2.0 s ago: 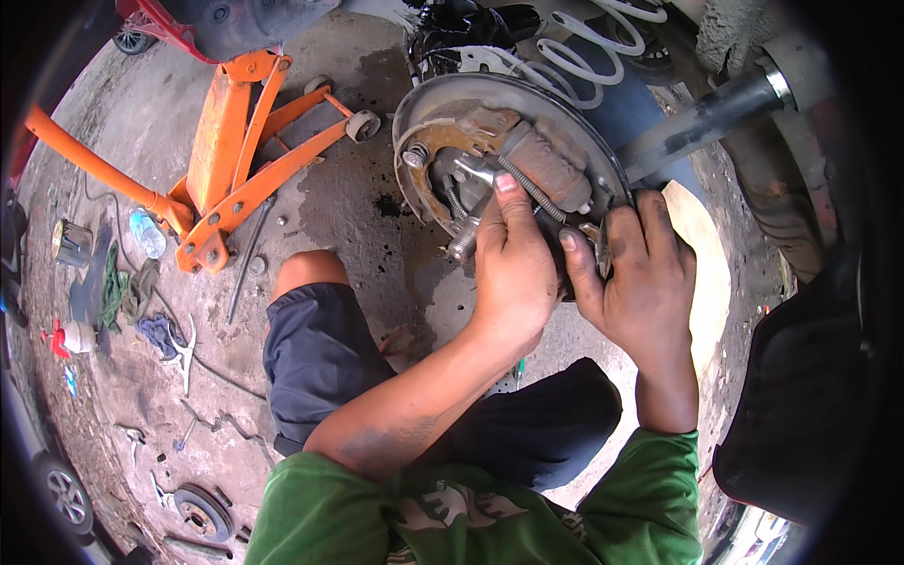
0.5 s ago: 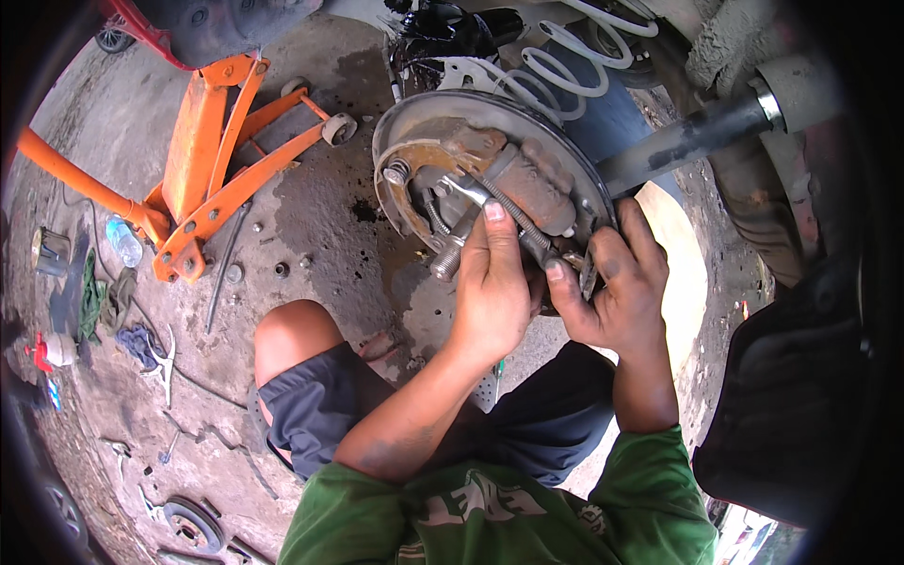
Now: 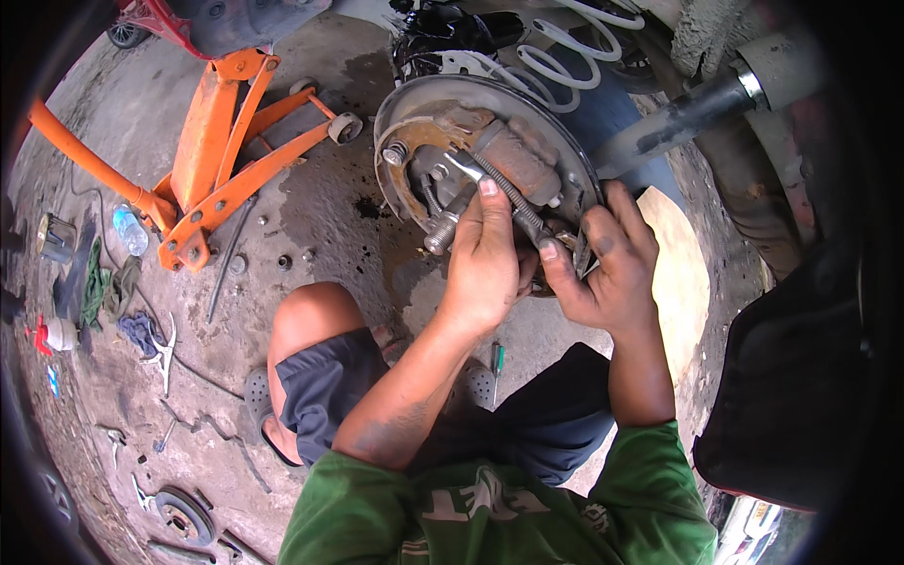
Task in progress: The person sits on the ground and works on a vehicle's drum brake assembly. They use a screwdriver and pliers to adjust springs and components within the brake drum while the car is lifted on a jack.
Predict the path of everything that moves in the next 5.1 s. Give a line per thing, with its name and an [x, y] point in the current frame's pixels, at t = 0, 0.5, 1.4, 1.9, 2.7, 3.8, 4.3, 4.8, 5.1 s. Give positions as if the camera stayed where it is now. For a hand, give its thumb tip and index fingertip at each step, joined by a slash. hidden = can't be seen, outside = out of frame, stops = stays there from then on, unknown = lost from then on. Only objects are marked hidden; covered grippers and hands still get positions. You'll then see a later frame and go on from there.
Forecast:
left hand: [482, 171]/[535, 197] [478, 174]/[537, 198] [475, 184]/[521, 209] [526, 243]/[524, 198] [523, 255]/[526, 213] [528, 261]/[531, 260] [524, 253]/[529, 257] [524, 240]/[528, 254] [527, 229]/[525, 250]
right hand: [552, 241]/[581, 224] [548, 240]/[579, 217] [535, 242]/[576, 230] [535, 252]/[574, 242] [533, 289]/[628, 215] [548, 261]/[616, 224] [535, 261]/[600, 221] [561, 265]/[591, 222] [569, 263]/[579, 227]

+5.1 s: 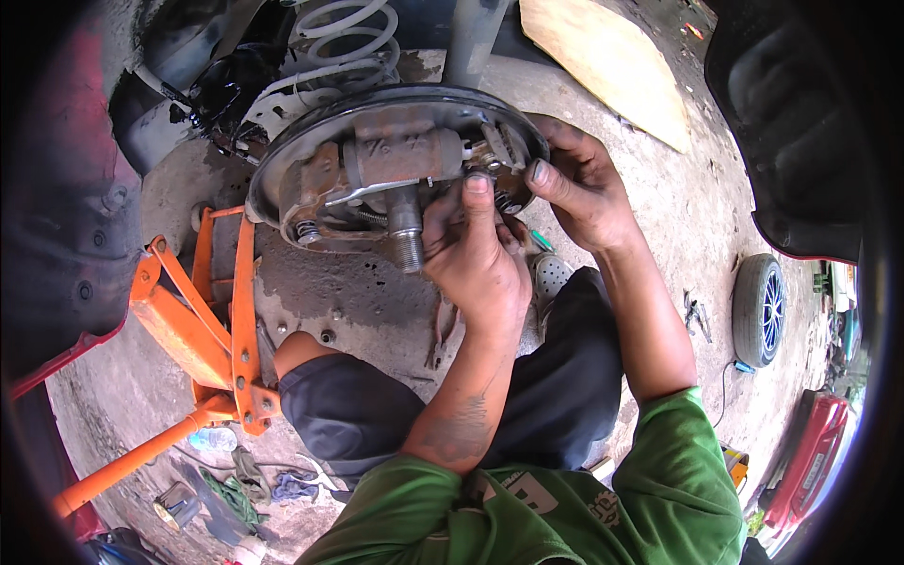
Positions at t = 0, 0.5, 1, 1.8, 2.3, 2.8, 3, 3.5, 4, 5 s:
flat metal brake adjuster lever: hidden hidden [486, 305] [486, 305] [490, 294] [461, 290] [470, 243] [474, 189] [486, 183] [486, 180]
left hand: [464, 178]/[480, 190] [479, 256]/[465, 209] [352, 145]/[319, 112] [238, 94]/[244, 95] [189, 98]/[182, 93] [248, 120]/[270, 159] [258, 121]/[277, 161] [266, 121]/[287, 134] [269, 122]/[290, 131] [263, 121]/[283, 150]
right hand: [526, 173]/[504, 124] [560, 137]/[508, 125] [483, 175]/[524, 125] [516, 224]/[537, 145] [489, 301]/[487, 286] [465, 300]/[466, 290] [472, 248]/[454, 245] [487, 184]/[463, 173] [501, 175]/[472, 183] [497, 169]/[472, 177]

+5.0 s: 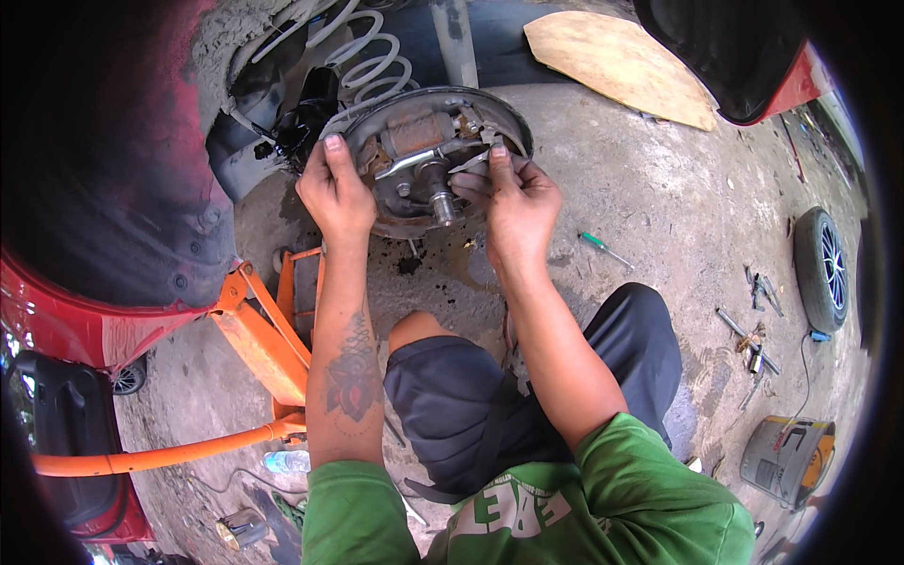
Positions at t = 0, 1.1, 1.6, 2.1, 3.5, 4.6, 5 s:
flat metal brake adjuster lever: [484, 148] [486, 143] [491, 142] [487, 146] [487, 147] [461, 180] [478, 155]
left hand: [331, 134]/[347, 160] [333, 133]/[351, 149] [334, 134]/[349, 156] [450, 188]/[439, 189] [460, 153]/[471, 153] [453, 159]/[473, 174] [450, 164]/[460, 171]
right hand: [498, 146]/[485, 160] [498, 150]/[492, 157] [511, 147]/[499, 154] [510, 144]/[498, 151] [496, 149]/[511, 142] [493, 169]/[498, 147] [488, 158]/[491, 164]

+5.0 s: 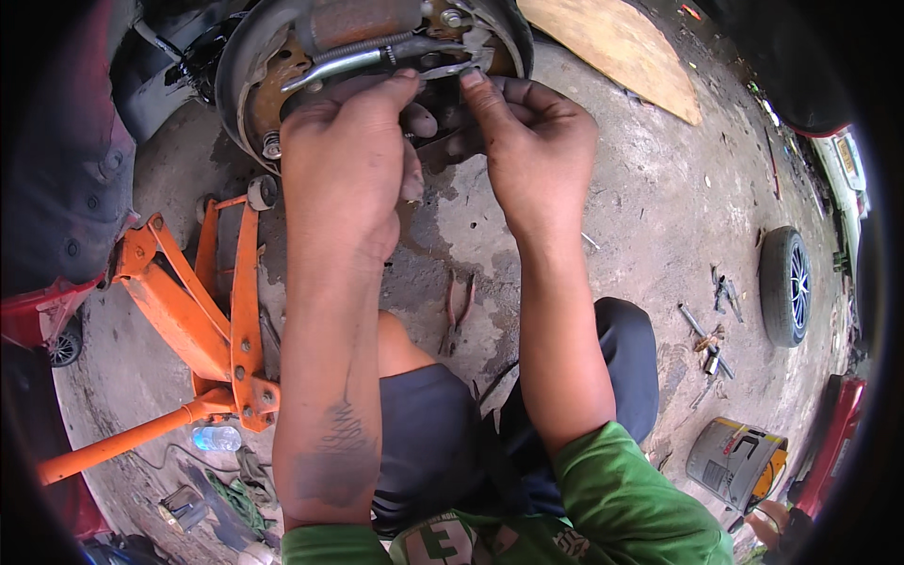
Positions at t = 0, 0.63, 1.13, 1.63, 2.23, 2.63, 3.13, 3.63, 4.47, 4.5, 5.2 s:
flat metal brake adjuster lever: [452, 68] [463, 74] [445, 65] [446, 66] [445, 66] [436, 66] [441, 62] [453, 44] [432, 42] [434, 35] [442, 50]
left hand: [405, 79]/[418, 92] [416, 86]/[421, 106] [387, 75]/[392, 99] [390, 79]/[388, 102] [405, 87]/[395, 122] [412, 83]/[392, 122] [427, 85]/[395, 112] [422, 51]/[383, 65] [400, 32]/[396, 11] [400, 32]/[397, 13] [409, 30]/outside
right hand: [464, 81]/[464, 92] [476, 89]/[461, 99] [457, 73]/[432, 105] [456, 73]/[430, 102] [459, 63]/[436, 101] [456, 52]/[437, 99] [458, 51]/[447, 111] [451, 50]/[433, 116] [435, 51]/[413, 113] [438, 47]/[416, 110] [421, 54]/[412, 113]

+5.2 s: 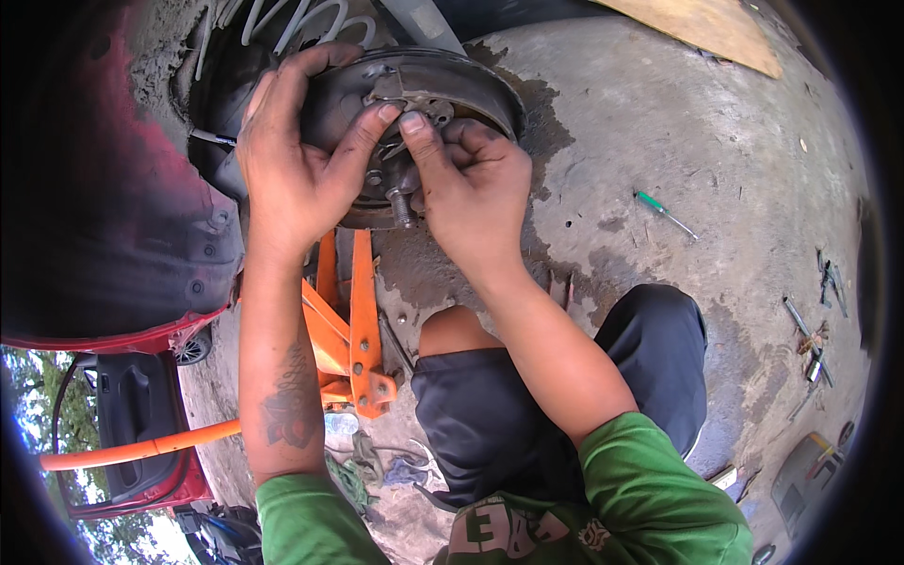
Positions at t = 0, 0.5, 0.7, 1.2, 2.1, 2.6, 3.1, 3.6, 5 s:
flat metal brake adjuster lever: [428, 110] [428, 115] [433, 124] [435, 114] [435, 107] [450, 114] [450, 107] [453, 107] [445, 102]
left hand: [385, 111]/[347, 59] [384, 110]/[354, 57] [387, 108]/[353, 56] [388, 108]/[357, 53] [390, 107]/[360, 58] [396, 111]/[360, 52] [416, 131]/[369, 50] [423, 129]/[368, 49] [427, 122]/[357, 42]
right hand: [407, 124]/[423, 173] [417, 133]/[414, 156] [421, 146]/[419, 169] [430, 132]/[423, 155] [437, 118]/[427, 133] [453, 124]/[443, 146] [463, 117]/[469, 136] [463, 116]/[467, 129] [461, 109]/[457, 138]

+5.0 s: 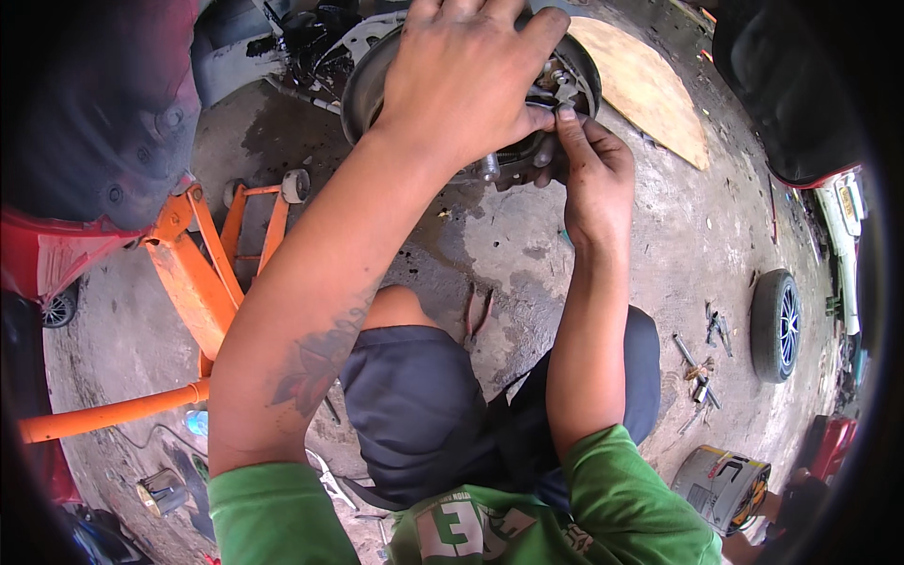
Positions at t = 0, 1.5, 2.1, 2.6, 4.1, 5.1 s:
flat metal brake adjuster lever: [562, 96] [551, 104] [548, 104] [534, 101] [538, 99] [545, 96]
left hand: [541, 101]/[545, 15] [514, 113]/[505, 79] [512, 112]/[497, 86] [507, 110]/[485, 94] [490, 110]/[485, 90] [541, 141]/[538, 155]
right hand: [561, 107]/[538, 126] [553, 125]/[595, 57] [543, 128]/[566, 50] [527, 124]/[563, 56] [534, 104]/[528, 117] [541, 108]/[527, 133]

